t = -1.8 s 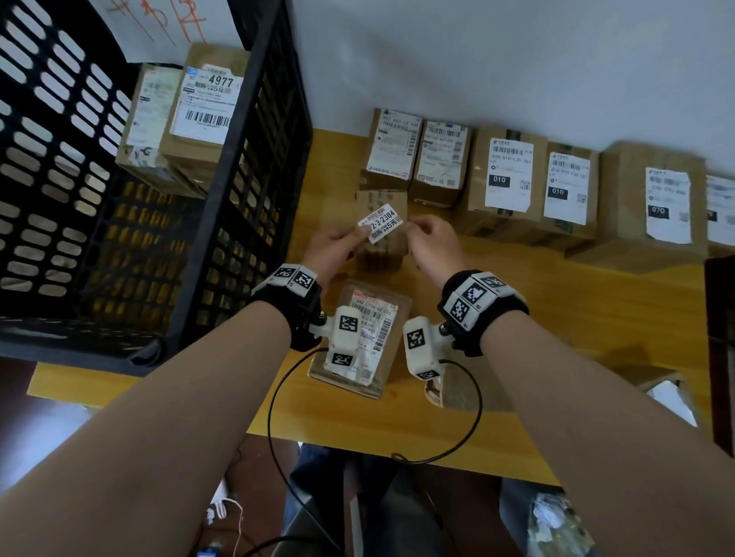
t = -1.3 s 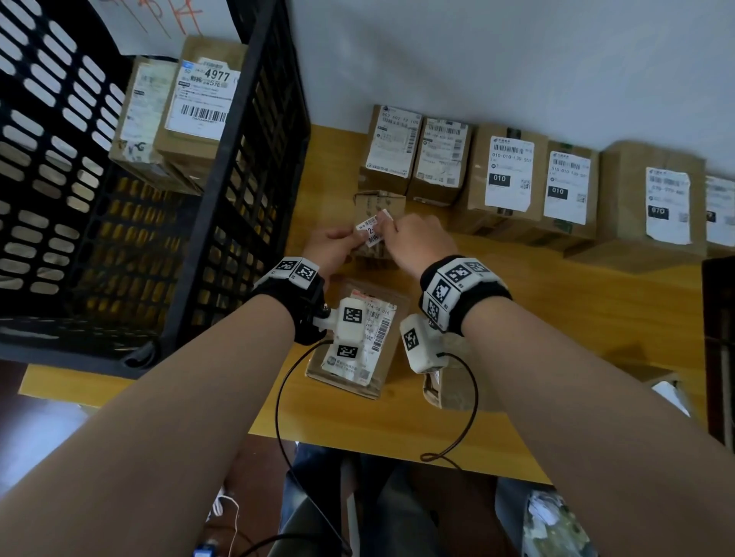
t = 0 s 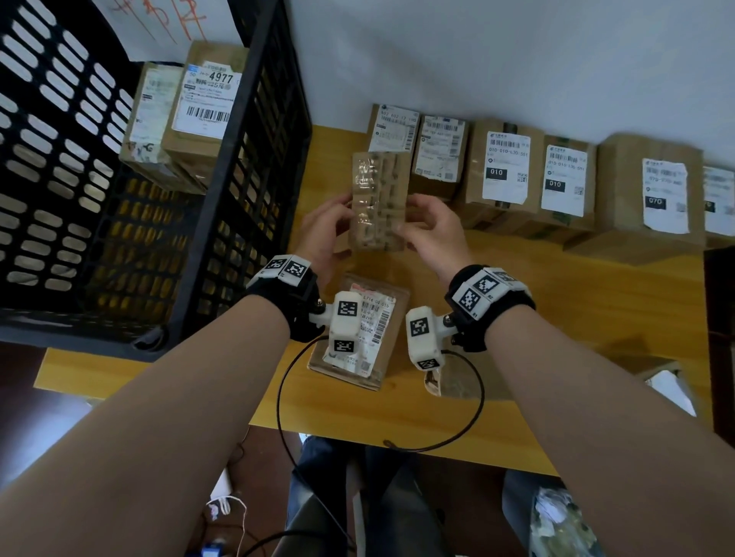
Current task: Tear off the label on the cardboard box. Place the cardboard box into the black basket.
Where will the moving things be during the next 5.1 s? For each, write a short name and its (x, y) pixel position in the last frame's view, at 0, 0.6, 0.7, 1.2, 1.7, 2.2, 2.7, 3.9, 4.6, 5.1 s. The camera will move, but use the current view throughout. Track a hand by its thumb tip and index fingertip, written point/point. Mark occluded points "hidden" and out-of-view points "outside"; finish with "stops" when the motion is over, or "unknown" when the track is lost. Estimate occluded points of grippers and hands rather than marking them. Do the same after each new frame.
small cardboard box with printed tape and torn label: (380, 201) (381, 220) (379, 219) (377, 224) (384, 228) outside hidden (63, 200) stops
left hand: (354, 214)/(364, 195) (362, 226)/(359, 220) (362, 227)/(361, 220) (359, 237)/(354, 230) (362, 242)/(359, 218) outside/(453, 26) unknown
right hand: (396, 222)/(403, 202) (413, 214)/(402, 196) (390, 221)/(378, 211) (385, 236)/(375, 227) (406, 226)/(401, 226) outside unknown

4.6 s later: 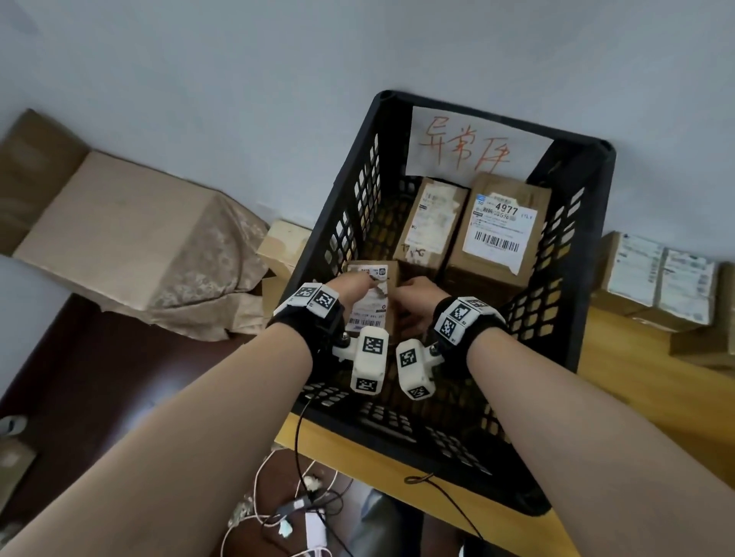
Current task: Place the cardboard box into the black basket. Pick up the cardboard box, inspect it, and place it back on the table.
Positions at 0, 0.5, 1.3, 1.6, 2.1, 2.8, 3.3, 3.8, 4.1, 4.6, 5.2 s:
small cardboard box with printed tape and torn label: (373, 296) (369, 300) (392, 322) (392, 322) (392, 322) (392, 322) hidden hidden hidden hidden hidden
taped cardboard box with red-cornered white label: (596, 463) (596, 463) (596, 463) (596, 463) (642, 431) hidden hidden hidden hidden hidden hidden
left hand: (377, 287)/(372, 292) (370, 279)/(369, 287) (697, 341)/(715, 341) (610, 413)/(599, 406) (627, 416)/(624, 402) unknown
right hand: (375, 290)/(388, 304) (377, 305)/(392, 306) (731, 348)/(707, 343) (650, 424)/(634, 422) (677, 407)/(664, 409) unknown

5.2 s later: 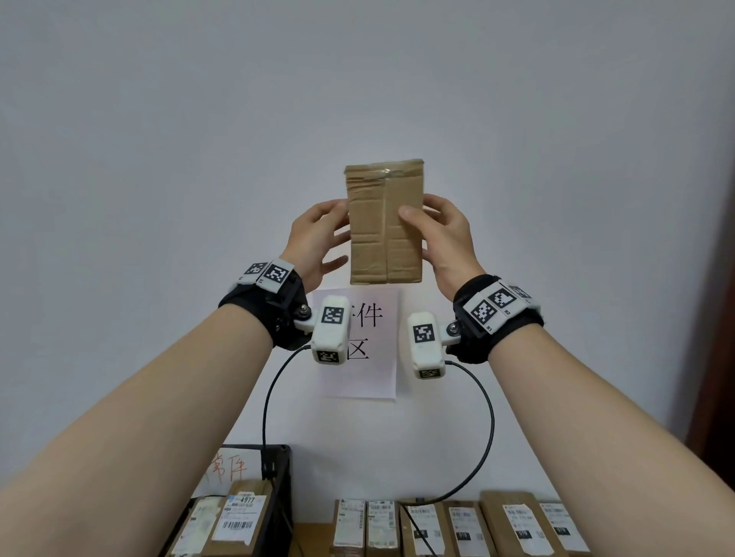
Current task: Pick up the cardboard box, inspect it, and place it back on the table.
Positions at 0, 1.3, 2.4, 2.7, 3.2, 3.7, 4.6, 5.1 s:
left hand: (348, 199)/(350, 207) (342, 196)/(332, 208) (344, 201)/(355, 205) (355, 213)/(353, 210) (343, 202)/(349, 221) (345, 209)/(347, 219) (345, 249)/(360, 219) (341, 225)/(352, 222)
right hand: (405, 208)/(415, 200) (419, 218)/(427, 201) (419, 210)/(401, 221) (420, 207)/(414, 215) (411, 221)/(398, 208) (404, 230)/(402, 207) (405, 240)/(394, 212) (428, 260)/(406, 231)

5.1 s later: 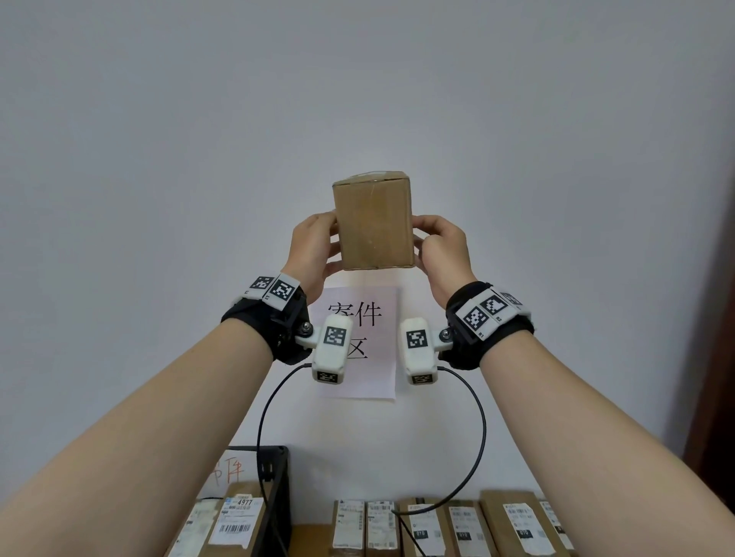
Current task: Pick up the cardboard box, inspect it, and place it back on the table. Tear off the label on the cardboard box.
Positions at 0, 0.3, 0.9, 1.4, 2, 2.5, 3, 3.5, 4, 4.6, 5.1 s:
taped cardboard box with red-cornered white label: (374, 221) (378, 222) (388, 283) (371, 465) outside outside outside outside outside outside outside
left hand: (339, 222)/(350, 219) (344, 221)/(352, 218) (370, 290)/(348, 280) (355, 468)/(341, 455) outside outside outside outside outside outside outside
right hand: (429, 258)/(407, 229) (431, 260)/(410, 230) (423, 294)/(410, 301) (400, 462)/(398, 467) outside outside outside outside outside outside outside

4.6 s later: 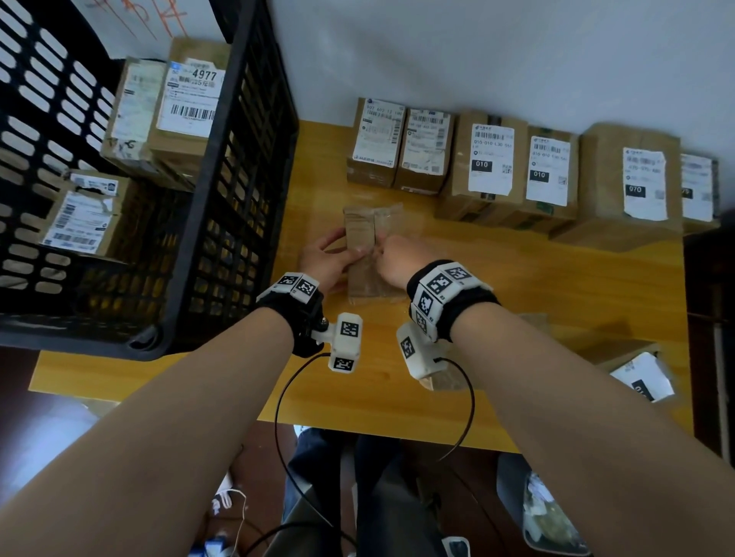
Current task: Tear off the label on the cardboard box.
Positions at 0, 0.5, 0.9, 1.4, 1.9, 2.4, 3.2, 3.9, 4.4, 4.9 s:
left hand: (365, 249)/(350, 230) (341, 237)/(345, 240) (360, 248)/(323, 237) (355, 262)/(343, 253) (352, 263)/(340, 253) (328, 244)/(330, 238) (351, 253)/(339, 243) (351, 250)/(348, 254) (358, 254)/(357, 241) (344, 228)/(339, 238)
right hand: (373, 255)/(371, 247) (381, 233)/(376, 255) (400, 226)/(390, 238) (378, 236)/(385, 252) (375, 247)/(377, 264) (387, 208)/(385, 216) (371, 234)/(373, 246) (366, 239)/(362, 256) (416, 213)/(411, 218) (410, 226)/(402, 232)

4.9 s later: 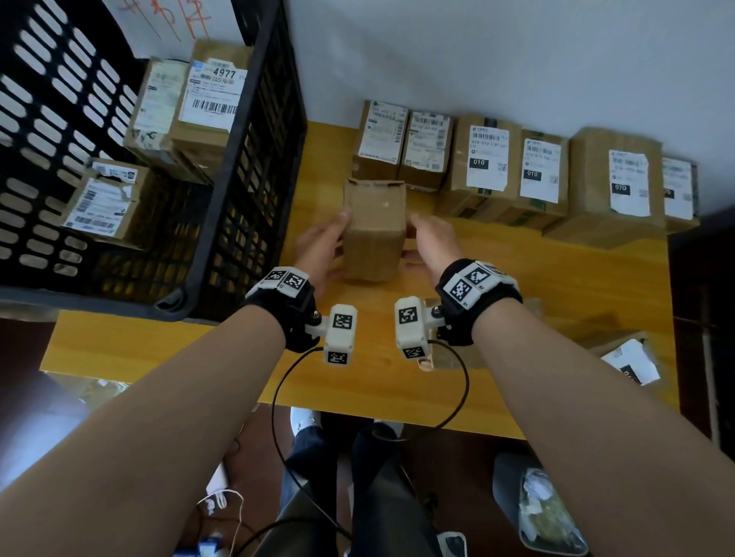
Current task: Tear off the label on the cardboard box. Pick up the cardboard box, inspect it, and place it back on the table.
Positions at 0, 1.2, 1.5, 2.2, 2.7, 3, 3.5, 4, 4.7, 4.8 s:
taped cardboard box with red-cornered white label: (374, 230) (376, 229) (370, 229) (374, 196) (380, 220) (383, 220) (382, 219) (377, 225) (382, 76) (387, 44)
left hand: (352, 214)/(346, 225) (363, 232)/(351, 226) (355, 240)/(336, 215) (329, 215)/(343, 213) (366, 224)/(352, 221) (368, 223)/(357, 222) (368, 224)/(354, 221) (357, 220)/(349, 201) (335, 33)/(334, 53) (356, 2)/(305, 55)
right hand: (413, 214)/(405, 221) (393, 187)/(390, 223) (408, 198)/(406, 218) (418, 227)/(401, 195) (397, 192)/(385, 196) (376, 205)/(385, 237) (378, 202)/(378, 239) (407, 190)/(406, 212) (441, 28)/(424, 61) (454, 44)/(437, 57)

